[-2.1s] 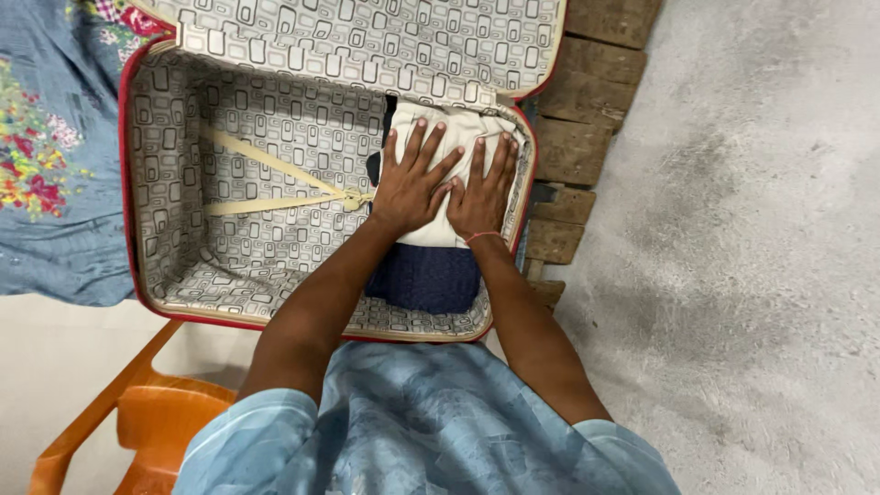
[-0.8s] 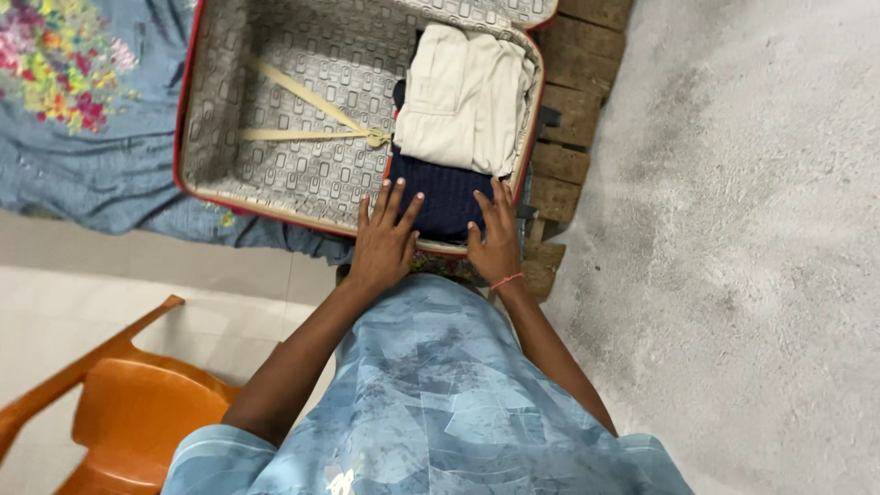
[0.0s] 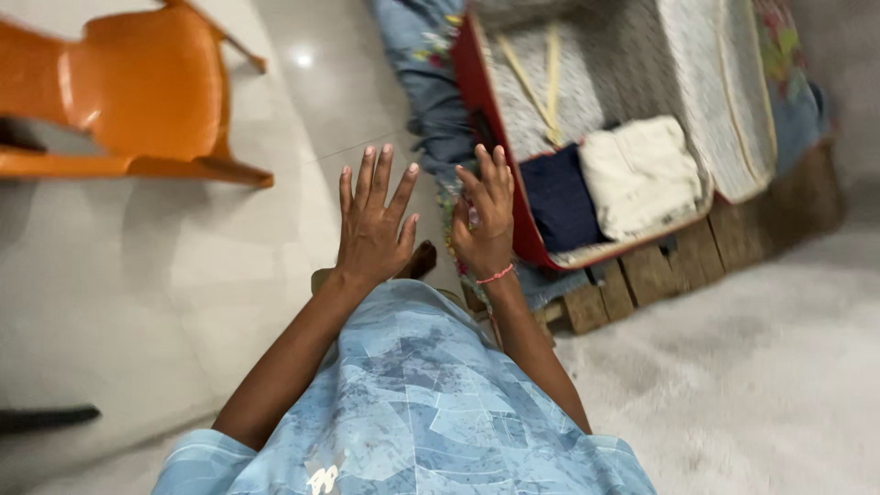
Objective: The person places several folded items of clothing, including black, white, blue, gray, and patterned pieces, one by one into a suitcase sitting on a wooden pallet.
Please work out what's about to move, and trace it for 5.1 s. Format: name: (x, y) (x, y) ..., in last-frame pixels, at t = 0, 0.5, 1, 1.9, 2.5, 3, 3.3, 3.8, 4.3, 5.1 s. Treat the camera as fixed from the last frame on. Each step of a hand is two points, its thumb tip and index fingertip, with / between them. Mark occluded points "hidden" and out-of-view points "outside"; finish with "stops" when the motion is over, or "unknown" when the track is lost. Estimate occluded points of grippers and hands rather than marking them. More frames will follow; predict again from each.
left hand: (415, 218)/(414, 165) (260, 279)/(214, 234) (112, 343)/(27, 321) outside outside outside outside outside outside outside
right hand: (460, 200)/(457, 169) (270, 268)/(230, 247) (110, 343)/(43, 335) outside outside outside outside outside outside outside

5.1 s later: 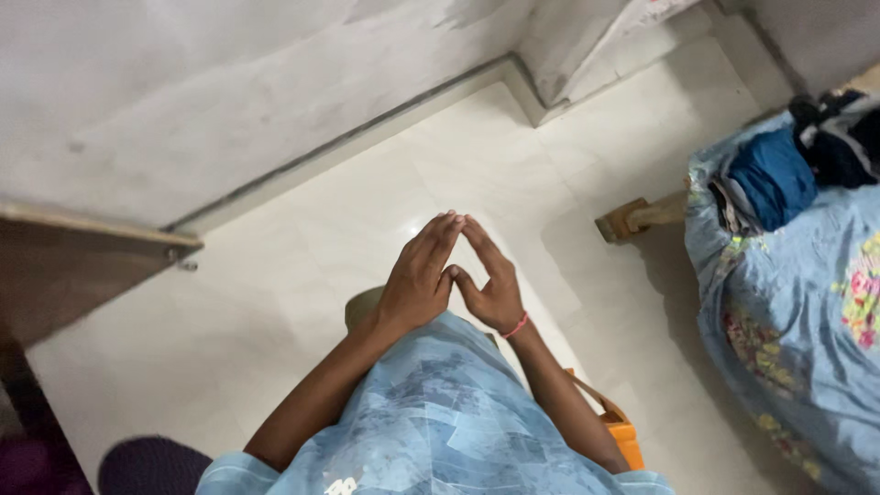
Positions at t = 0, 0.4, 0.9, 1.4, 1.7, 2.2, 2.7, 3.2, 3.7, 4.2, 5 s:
folded teal-blue garment: (773, 176) (773, 176) (773, 176) (773, 176) (773, 176) (766, 185) (741, 193) (748, 190) (755, 188) (759, 184) (789, 189)
left hand: (450, 267)/(457, 218) (549, 168)/(582, 128) (662, 64)/(705, 43) (796, 67)/(839, 50) (837, 101)/outside (781, 154)/(814, 150) (749, 162)/(760, 167) (763, 161)/(774, 164) (749, 155)/(766, 164) (756, 150)/(772, 158) (809, 154)/(803, 175)
right hand: (452, 269)/(460, 221) (555, 161)/(586, 128) (655, 69)/(685, 63) (767, 89)/(782, 86) (831, 131)/(864, 133) (740, 197)/(765, 239) (734, 211)/(736, 241) (744, 205)/(743, 227) (756, 181)/(760, 211) (760, 190)/(765, 208) (785, 209)/(782, 228)

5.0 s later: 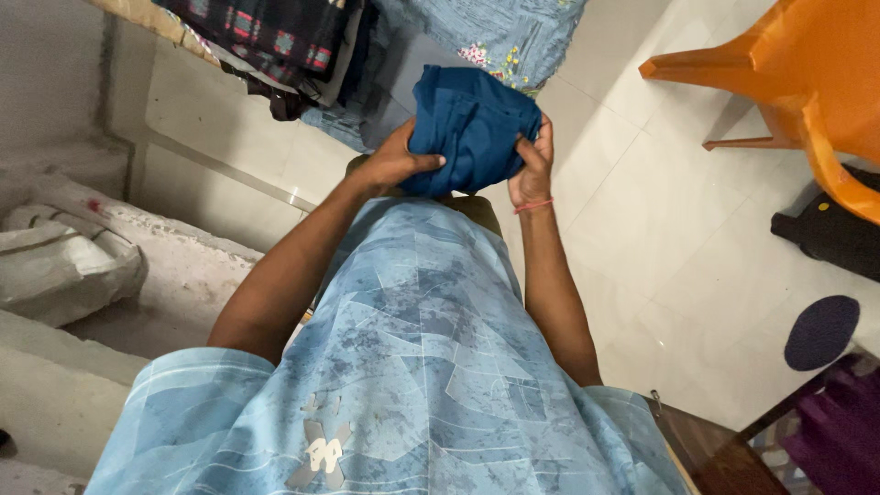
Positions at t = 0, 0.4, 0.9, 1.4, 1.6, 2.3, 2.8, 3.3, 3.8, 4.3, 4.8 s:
folded teal-blue garment: (470, 128) (501, 171) (500, 237) (545, 354) (559, 369) (650, 436) (768, 441) (879, 440) outside outside outside
left hand: (442, 163)/(437, 116) (472, 197)/(465, 141) (465, 249)/(487, 197) (503, 360)/(550, 320) (526, 385)/(574, 349) (637, 442)/(662, 403) (769, 446)/(772, 411) outside outside outside outside
right hand: (516, 136)/(527, 105) (529, 203)/(568, 140) (511, 264)/(572, 253) (550, 396)/(591, 373) (560, 403)/(594, 383) (657, 468)/(679, 467) (784, 473)/(803, 478) outside outside outside outside

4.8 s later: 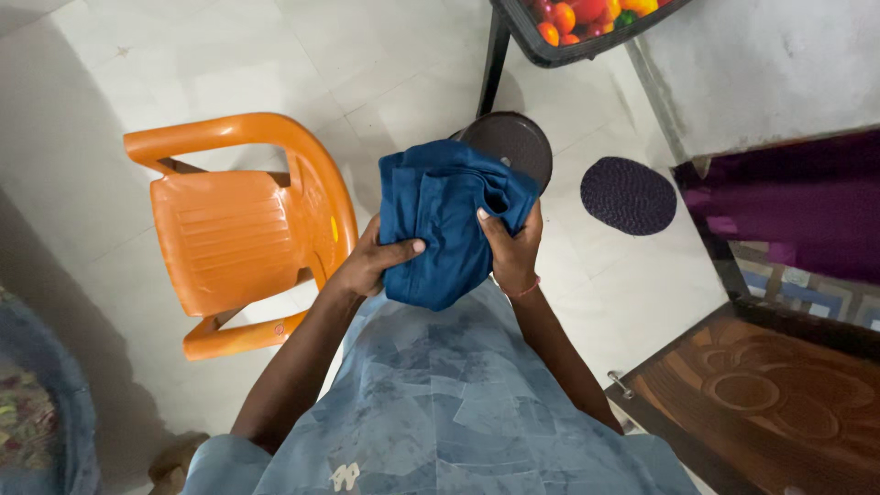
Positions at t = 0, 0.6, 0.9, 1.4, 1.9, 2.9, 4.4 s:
folded teal-blue garment: (448, 220) (470, 89) (435, 19) outside outside outside outside
left hand: (421, 247)/(425, 209) (448, 126)/(444, 96) (415, 56)/(410, 35) outside outside outside outside
right hand: (482, 212)/(498, 185) (500, 70)/(511, 44) outside outside outside outside outside

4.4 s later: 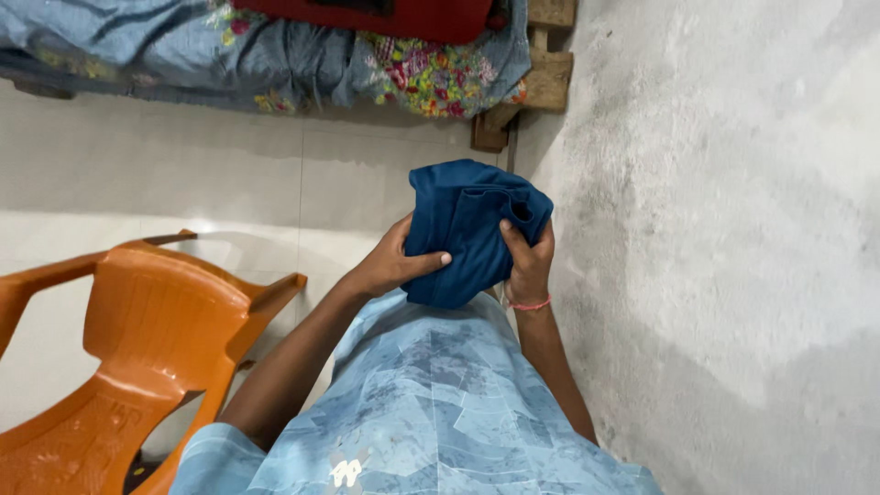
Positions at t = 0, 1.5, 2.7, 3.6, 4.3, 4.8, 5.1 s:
folded teal-blue garment: (470, 230) outside outside outside stops
left hand: (448, 261)/(451, 217) outside outside outside (435, 89)/(396, 49) (440, 263)/(393, 273) (439, 334)/(395, 367)
right hand: (504, 222)/(514, 197) outside outside outside (430, 74)/(394, 44) (442, 261)/(391, 265) (438, 333)/(388, 356)

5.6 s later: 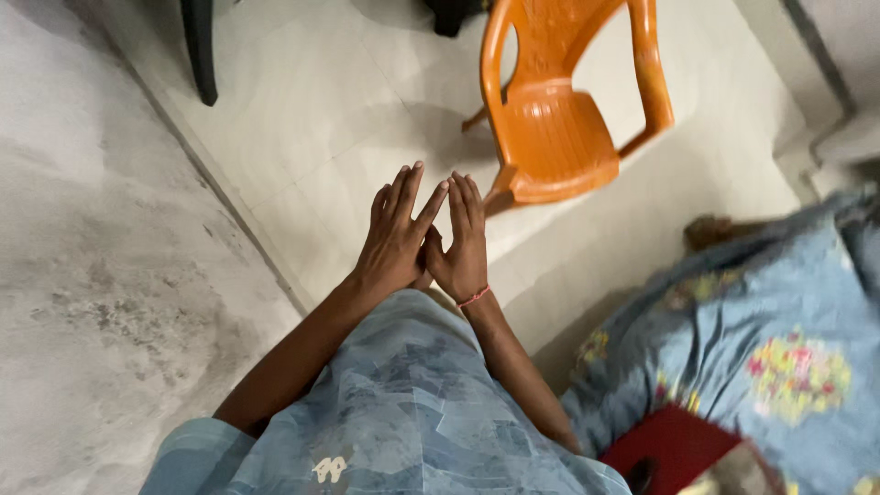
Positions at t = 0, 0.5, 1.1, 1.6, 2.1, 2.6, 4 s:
left hand: (432, 240)/(444, 180) (415, 115)/(407, 50) outside outside outside outside outside
right hand: (436, 234)/(449, 179) (417, 116)/(411, 55) outside outside outside outside outside

